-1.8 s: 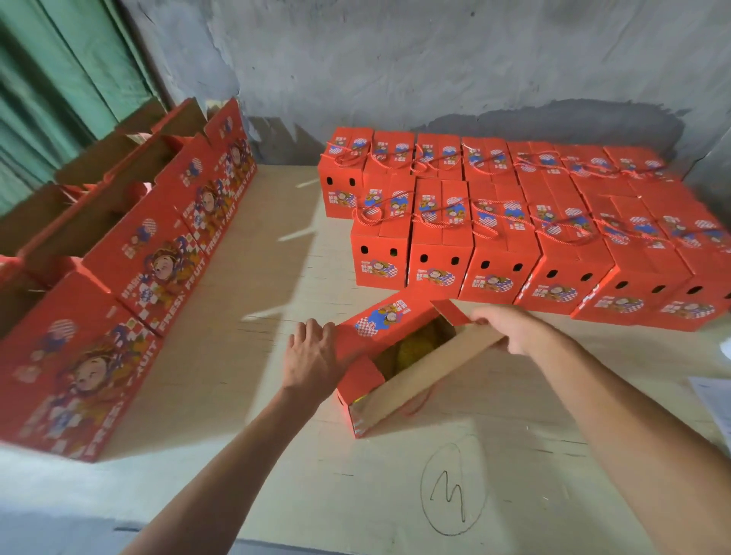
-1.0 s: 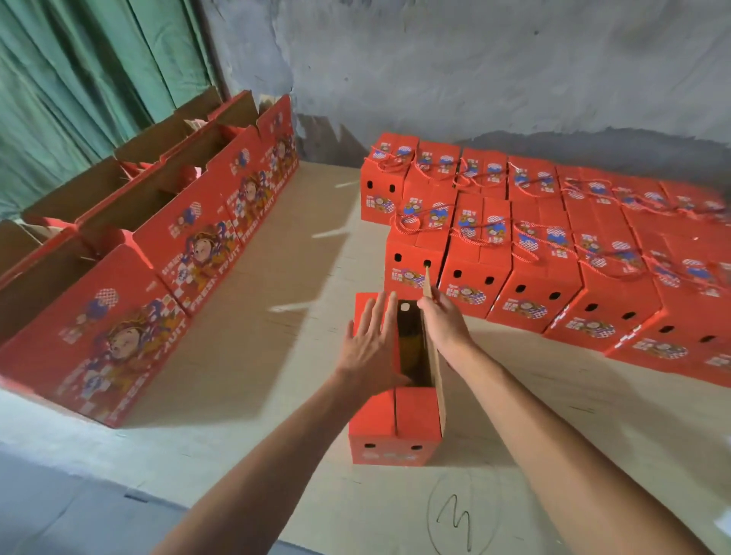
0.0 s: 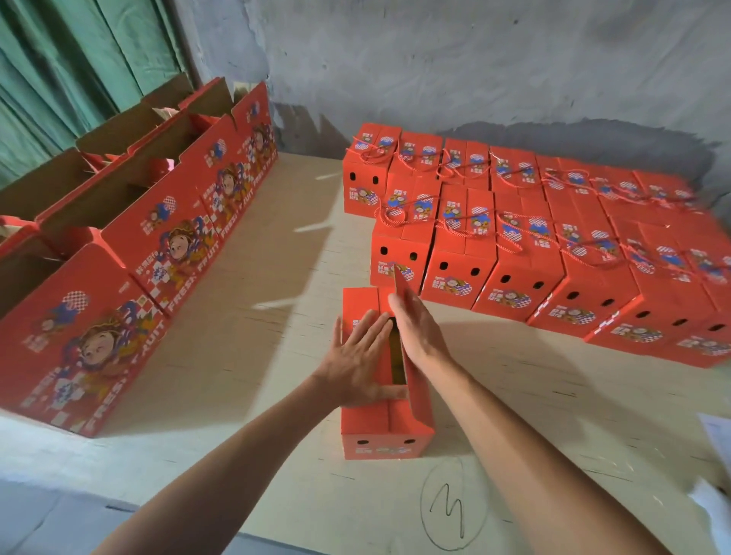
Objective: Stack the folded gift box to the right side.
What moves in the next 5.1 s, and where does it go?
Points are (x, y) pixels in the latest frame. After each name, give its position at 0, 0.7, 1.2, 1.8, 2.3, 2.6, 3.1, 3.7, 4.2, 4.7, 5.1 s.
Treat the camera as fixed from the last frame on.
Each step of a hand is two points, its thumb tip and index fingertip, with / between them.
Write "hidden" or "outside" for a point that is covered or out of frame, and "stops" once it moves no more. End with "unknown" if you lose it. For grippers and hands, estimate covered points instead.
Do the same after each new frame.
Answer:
red fruit gift box: (386, 378) (383, 377) (385, 374) (385, 375) (385, 373) (384, 373) (383, 371) (387, 370) (413, 377) (425, 380) (431, 381)
left hand: (411, 388)/(388, 318) (359, 343)/(353, 314) (368, 348)/(361, 315) (386, 298)/(384, 298) (383, 308)/(387, 297) (389, 303)/(389, 305) (384, 298)/(384, 293) (387, 289)/(378, 276) (380, 323)/(370, 303) (399, 360)/(413, 349) (386, 361)/(408, 353)
right hand: (392, 292)/(393, 284) (369, 322)/(415, 304) (383, 318)/(399, 289) (373, 333)/(403, 296) (380, 374)/(400, 333) (379, 374)/(402, 334) (380, 401)/(406, 349) (393, 397)/(408, 351) (453, 377)/(449, 358) (459, 364)/(466, 348) (475, 368)/(465, 347)

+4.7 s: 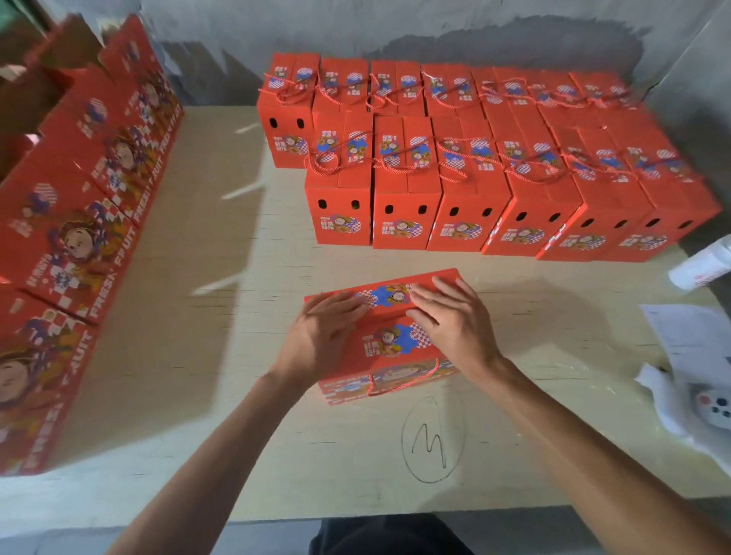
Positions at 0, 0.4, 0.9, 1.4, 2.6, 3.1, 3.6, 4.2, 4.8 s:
red fruit gift box: (383, 336) (388, 335) (387, 334) (385, 335) (386, 328) (383, 329) (386, 330) (379, 337) (261, 269)
left hand: (352, 322)/(365, 308) (339, 326)/(361, 313) (323, 331)/(337, 315) (325, 343)/(338, 327) (356, 326)/(328, 324) (362, 340)/(323, 344) (394, 335)/(390, 342) (359, 233)/(352, 262) (223, 199)/(227, 181)
right hand: (416, 313)/(420, 295) (432, 313)/(418, 294) (464, 306)/(454, 291) (456, 316)/(451, 297) (463, 263)/(486, 265) (429, 306)/(457, 300) (434, 291)/(438, 323) (355, 248)/(349, 281) (228, 154)/(227, 169)

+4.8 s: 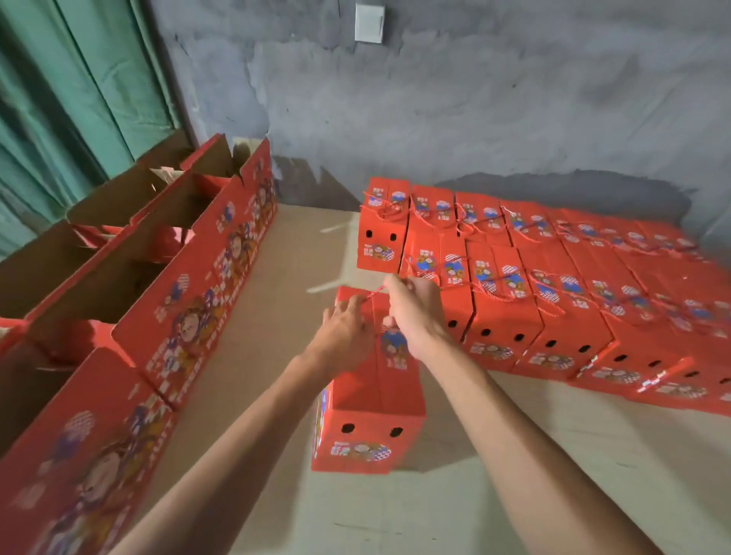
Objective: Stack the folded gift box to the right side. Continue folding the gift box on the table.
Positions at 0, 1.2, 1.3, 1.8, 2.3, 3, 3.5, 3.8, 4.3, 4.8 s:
red fruit gift box: (371, 383) (379, 278) stops
red fruit gift box: (69, 446) (69, 446) (69, 446) (69, 446) (65, 469) (159, 456) (385, 430) (491, 444) (539, 466) (534, 474)
left hand: (364, 319)/(364, 300) (365, 240)/(366, 245) (367, 242)/(364, 235) (273, 267)/(273, 247) (72, 390)/(44, 373) (217, 427)/(217, 418) (506, 474)/(497, 470) (645, 513)/(638, 509) (725, 550)/(712, 545) (538, 429)/(547, 425)
right hand: (389, 285)/(392, 302) (376, 211)/(382, 228) (369, 217)/(380, 230) (240, 242)/(253, 247) (68, 372)/(107, 374) (215, 377)/(225, 393) (525, 425)/(526, 460) (694, 482)/(679, 513) outside/(721, 483) (674, 495)/(651, 486)

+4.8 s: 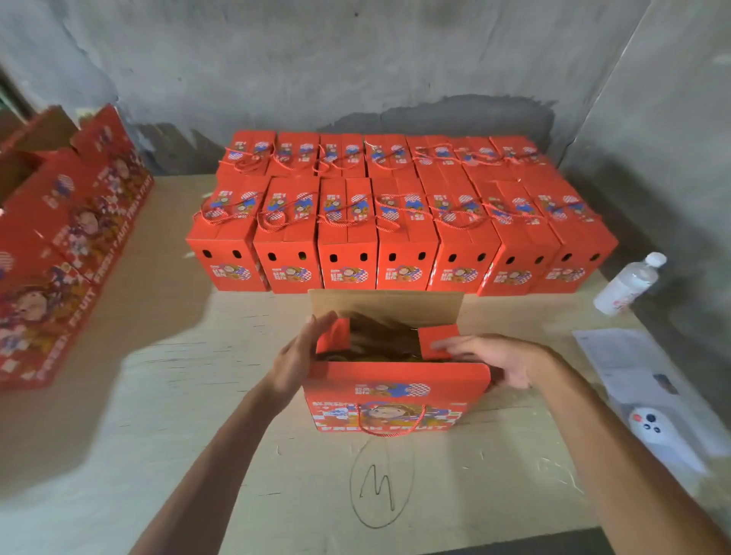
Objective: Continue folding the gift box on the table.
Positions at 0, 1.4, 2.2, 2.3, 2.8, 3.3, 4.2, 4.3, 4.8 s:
left hand: (313, 318)/(338, 316) (351, 331)/(303, 309) (370, 354)/(351, 335) (363, 361)/(350, 339) (340, 369)/(340, 352) (342, 372)/(343, 363) (340, 337)/(336, 333) (341, 334)/(337, 332) (342, 334)/(331, 337)
right hand: (447, 350)/(432, 349) (443, 336)/(465, 295) (440, 342)/(454, 319) (438, 349)/(456, 315) (439, 357)/(456, 323) (440, 354)/(460, 327) (439, 330)/(444, 332) (439, 325)/(443, 329) (438, 326)/(445, 335)

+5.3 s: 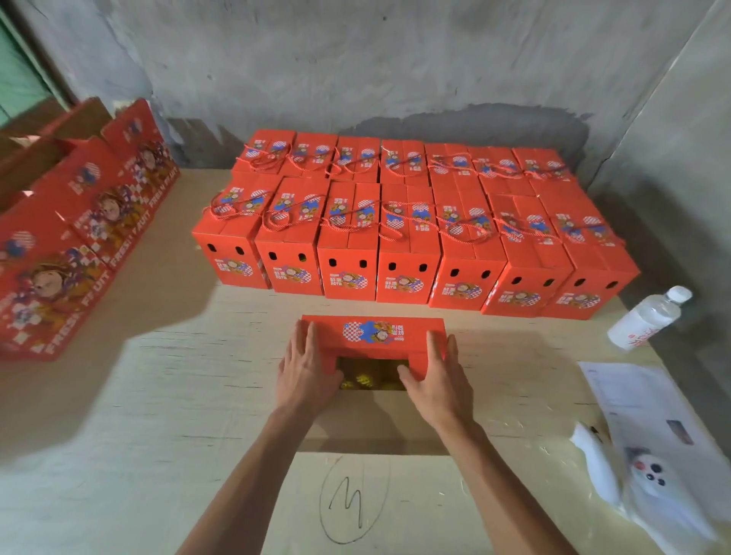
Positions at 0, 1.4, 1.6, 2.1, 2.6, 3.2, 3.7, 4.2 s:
left hand: (340, 369)/(310, 321) (275, 387)/(306, 361) (290, 416)/(306, 370) (314, 373)/(290, 346) (351, 356)/(351, 345) (355, 347)/(348, 351) (360, 342)/(357, 327) (362, 334)/(302, 315)
right hand: (400, 364)/(435, 330) (445, 386)/(441, 370) (469, 414)/(438, 373) (431, 359)/(460, 333) (394, 353)/(401, 345) (398, 346)/(402, 352) (392, 346)/(391, 333) (399, 333)/(448, 317)

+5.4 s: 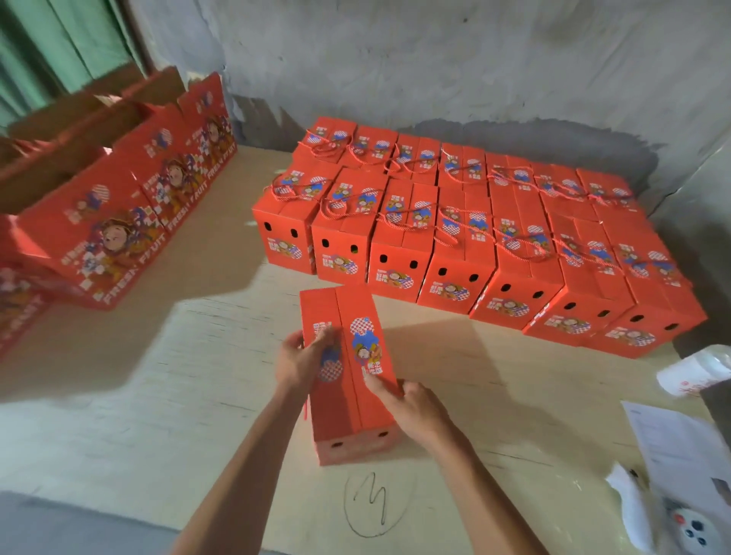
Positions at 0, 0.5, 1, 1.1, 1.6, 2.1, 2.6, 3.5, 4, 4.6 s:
red fruit gift box: (348, 373) (307, 371) (304, 375) (298, 377) (215, 358) (133, 240) (171, 169) (274, 132) stops
left hand: (335, 328)/(332, 339) (296, 336)/(271, 364) (256, 291)/(263, 320) (247, 285)/(271, 312) (198, 233)/(213, 250) (136, 168)/(158, 167) (193, 173)/(180, 135) (287, 144)/(286, 137) (286, 141)/(291, 137) (282, 145)/(284, 142)
right hand: (370, 374)/(376, 394) (316, 380)/(325, 377) (284, 346)/(285, 343) (258, 325)/(251, 322) (213, 254)/(195, 273) (160, 170)/(140, 176) (179, 102)/(166, 107) (273, 84)/(270, 94) (277, 108)/(275, 114) (279, 112)/(276, 118)

